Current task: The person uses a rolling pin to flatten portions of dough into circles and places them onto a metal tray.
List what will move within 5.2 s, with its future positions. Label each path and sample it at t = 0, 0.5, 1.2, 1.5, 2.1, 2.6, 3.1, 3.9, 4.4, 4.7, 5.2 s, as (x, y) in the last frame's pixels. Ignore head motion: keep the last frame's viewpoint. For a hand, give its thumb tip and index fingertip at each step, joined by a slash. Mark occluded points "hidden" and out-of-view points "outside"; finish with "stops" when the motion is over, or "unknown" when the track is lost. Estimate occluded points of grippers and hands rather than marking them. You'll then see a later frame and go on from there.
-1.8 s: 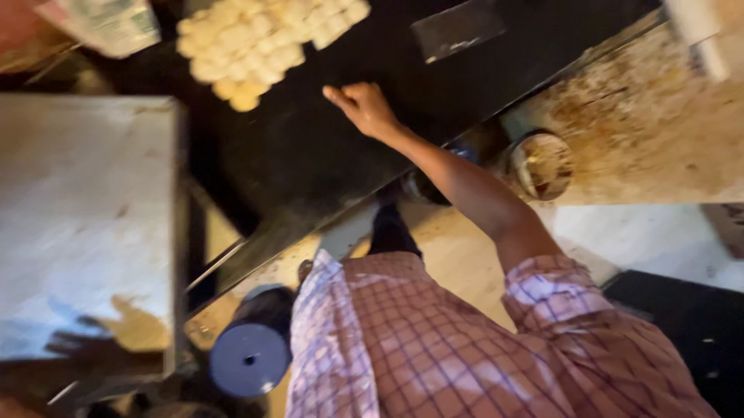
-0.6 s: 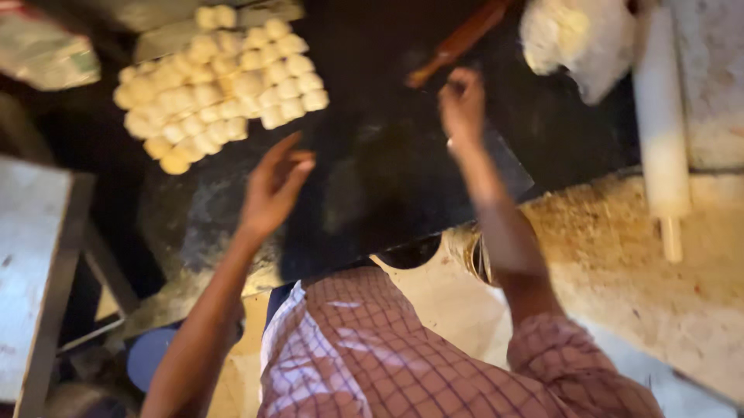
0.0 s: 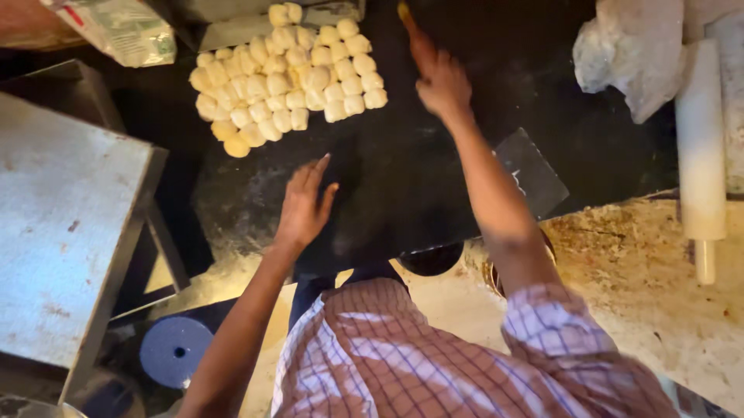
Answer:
wooden rolling pin: (428, 58) (253, 185) (248, 188) (249, 192) (252, 168) (246, 161) (240, 168) (237, 168) (230, 178) (255, 186) (201, 196)
pale dough portion: hidden hidden hidden hidden (352, 73) (319, 152) (306, 142) (297, 173) (301, 171) (300, 170) (295, 175)
left hand: (340, 184)/(330, 151) (280, 200)/(258, 178) (280, 195)/(258, 167) (280, 199)/(258, 170) (273, 187)/(248, 159) (266, 176)/(237, 156) (267, 179)/(239, 158) (266, 180)/(236, 158) (260, 187)/(229, 165) (279, 190)/(255, 171) (243, 203)/(216, 189)
right hand: (419, 86)/(437, 50) (340, 103)/(336, 82) (266, 91)/(268, 85) (260, 111)/(252, 85) (350, 79)/(345, 59) (323, 158)/(316, 131) (316, 152)/(304, 130) (292, 201)/(288, 157) (283, 184)/(291, 157) (306, 128)/(306, 124) (300, 157)/(305, 151)

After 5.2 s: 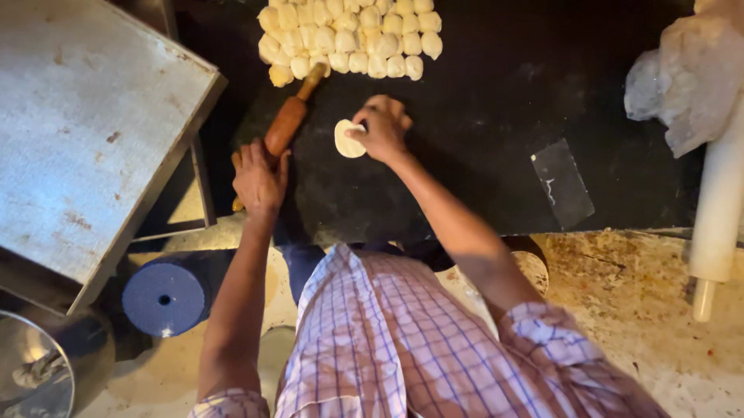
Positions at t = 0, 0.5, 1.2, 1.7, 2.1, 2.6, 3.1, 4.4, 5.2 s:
wooden rolling pin: (279, 136) (291, 141) (277, 153) (287, 155) (303, 153) (303, 171) (267, 178) (271, 124) (308, 137)
pale dough portion: (350, 138) (340, 130) (343, 131) (69, 256) (52, 300) (87, 289) (66, 289) stops
pale dough portion: (320, 65) (320, 65) (320, 65) (320, 65) (320, 65) (320, 65) (297, 84) hidden (339, 144)
left hand: (292, 157)/(269, 138) (294, 155)/(264, 135) (288, 173)/(259, 160) (286, 182)/(276, 166) (300, 184)/(290, 164) (302, 200)/(297, 178) (265, 197)/(244, 173) (277, 150)/(249, 130) (307, 142)/(289, 115)
right hand: (354, 122)/(360, 118) (366, 109)/(369, 96) (345, 121)/(351, 109) (80, 242)/(76, 246) (29, 269)/(19, 263) (50, 282)/(45, 275) (255, 112)/(259, 96) (340, 144)/(326, 118) (356, 95)/(356, 91)

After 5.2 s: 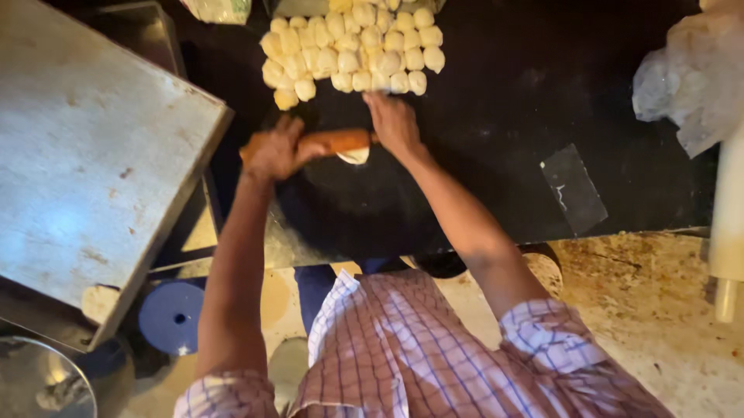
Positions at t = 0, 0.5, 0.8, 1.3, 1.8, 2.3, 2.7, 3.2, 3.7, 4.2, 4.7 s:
wooden rolling pin: (322, 144) (268, 164) (288, 165) (300, 174) (297, 176) (273, 190) (262, 176) (259, 177) (257, 177) (298, 176) (276, 181)
pale dough portion: (353, 150) (337, 152) (230, 231) (75, 291) (106, 278) (110, 269) stops
pale dough portion: (305, 89) (305, 89) (305, 89) (305, 89) (305, 89) (286, 99) (334, 152) (331, 157) (318, 164) (328, 164) (328, 164)
left hand: (321, 149)/(303, 122) (277, 184)/(251, 177) (271, 198)/(257, 181) (273, 194)/(262, 171) (286, 190)/(277, 169) (272, 211)/(252, 190) (269, 194)/(241, 185) (267, 194)/(237, 189) (266, 196)/(236, 190) (299, 187)/(277, 164) (288, 202)/(262, 184)
right hand: (369, 100)/(369, 96) (334, 145)/(338, 133) (204, 219)/(208, 219) (19, 264)/(48, 254) (61, 289)/(61, 271) (258, 122)/(250, 107) (341, 158)/(325, 145) (339, 171)/(328, 139) (315, 188)/(305, 150) (340, 133)/(338, 127) (336, 134)/(341, 117)

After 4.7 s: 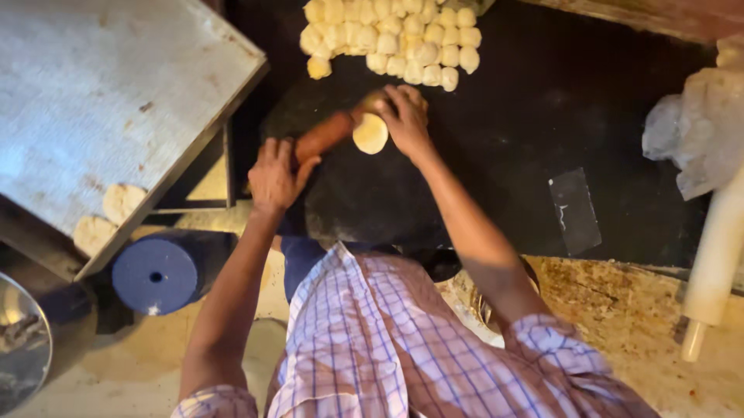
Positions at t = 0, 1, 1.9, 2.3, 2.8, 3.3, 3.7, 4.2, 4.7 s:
wooden rolling pin: (315, 143) (299, 147) (316, 147) (310, 155) (310, 155) (304, 144) (325, 142) (345, 139) (341, 127)
pale dough portion: (370, 134) (370, 134) (145, 174) (140, 193) stops
yellowish dough portion: (319, 67) (319, 67) (319, 67) (319, 67) (368, 148) hidden hidden hidden (390, 164)
left hand: (323, 166)/(299, 144) (301, 167)/(283, 138) (304, 166)/(296, 143) (315, 171)/(288, 155) (316, 172)/(286, 155) (310, 171)/(280, 158) (346, 179)/(323, 159) (350, 161)/(323, 146) (340, 148)/(317, 120)
right hand: (383, 106)/(390, 90) (88, 124)/(122, 126) (126, 171)/(114, 152) (284, 88)/(266, 51) (375, 156)/(366, 132) (369, 174)/(363, 152) (352, 144)/(356, 121) (393, 149)/(395, 138) (360, 193)/(385, 159)

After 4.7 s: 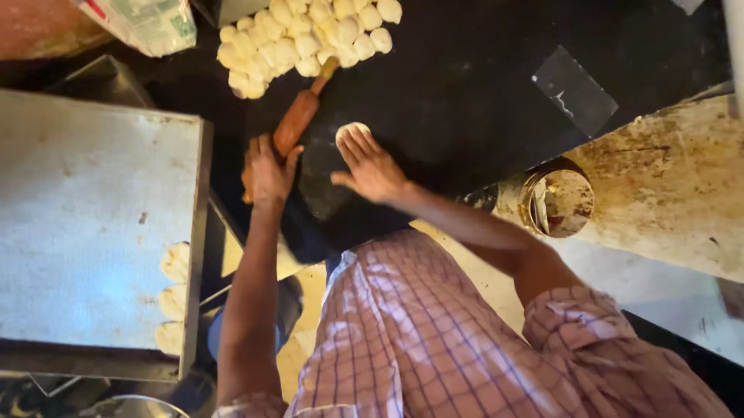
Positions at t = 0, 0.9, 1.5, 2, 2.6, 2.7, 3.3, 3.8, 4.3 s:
wooden rolling pin: (291, 130) (259, 173) (268, 172) (273, 177) (269, 171) (263, 173) (259, 179) (263, 185) (281, 172)
yellowish dough portion: (353, 138) (328, 154) (136, 234) (157, 242) stops
pale dough portion: (308, 66) (308, 66) (308, 66) (308, 66) (308, 66) (334, 145) (302, 120) (328, 170) (316, 172)
left hand: (300, 149)/(266, 136) (271, 186)/(241, 186) (264, 198)/(247, 183) (277, 192)/(251, 177) (278, 186)/(247, 182) (275, 189)/(245, 185) (271, 196)/(241, 195) (271, 198)/(238, 189) (286, 175)/(261, 160)
right hand: (337, 179)/(342, 137) (322, 152)/(322, 141) (102, 255)/(124, 250) (207, 146)/(208, 133) (347, 155)/(338, 131) (340, 145)/(328, 123) (314, 136)/(294, 126) (311, 216)/(306, 169) (326, 116)/(325, 111)

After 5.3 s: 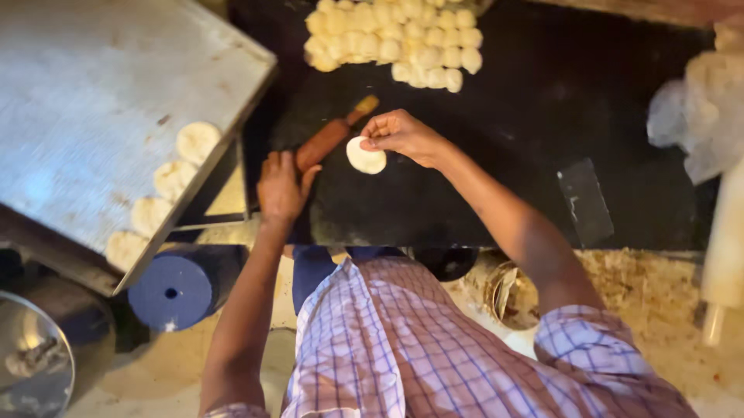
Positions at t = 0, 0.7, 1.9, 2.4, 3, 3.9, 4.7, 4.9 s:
wooden rolling pin: (314, 151) (312, 159) (324, 144) (318, 142) (350, 158) (315, 162) (315, 165) (327, 162)
pale dough portion: (366, 154) (226, 117) stops
pale dough portion: (401, 72) (401, 72) (390, 140) (385, 147) (379, 155) (290, 132) (253, 80) (253, 80)
left hand: (318, 166)/(288, 158) (309, 179)/(289, 160) (328, 166)/(301, 151) (323, 168)/(297, 153) (349, 167)/(331, 139) (318, 179)/(292, 170) (314, 185)/(292, 162) (323, 181)/(300, 160)
right hand: (363, 145)/(361, 144) (170, 87)/(180, 93) (407, 156)/(400, 127) (383, 165)/(372, 138) (406, 131)/(403, 120) (290, 112)/(285, 111) (347, 92)/(354, 77) (426, 87)/(431, 71)

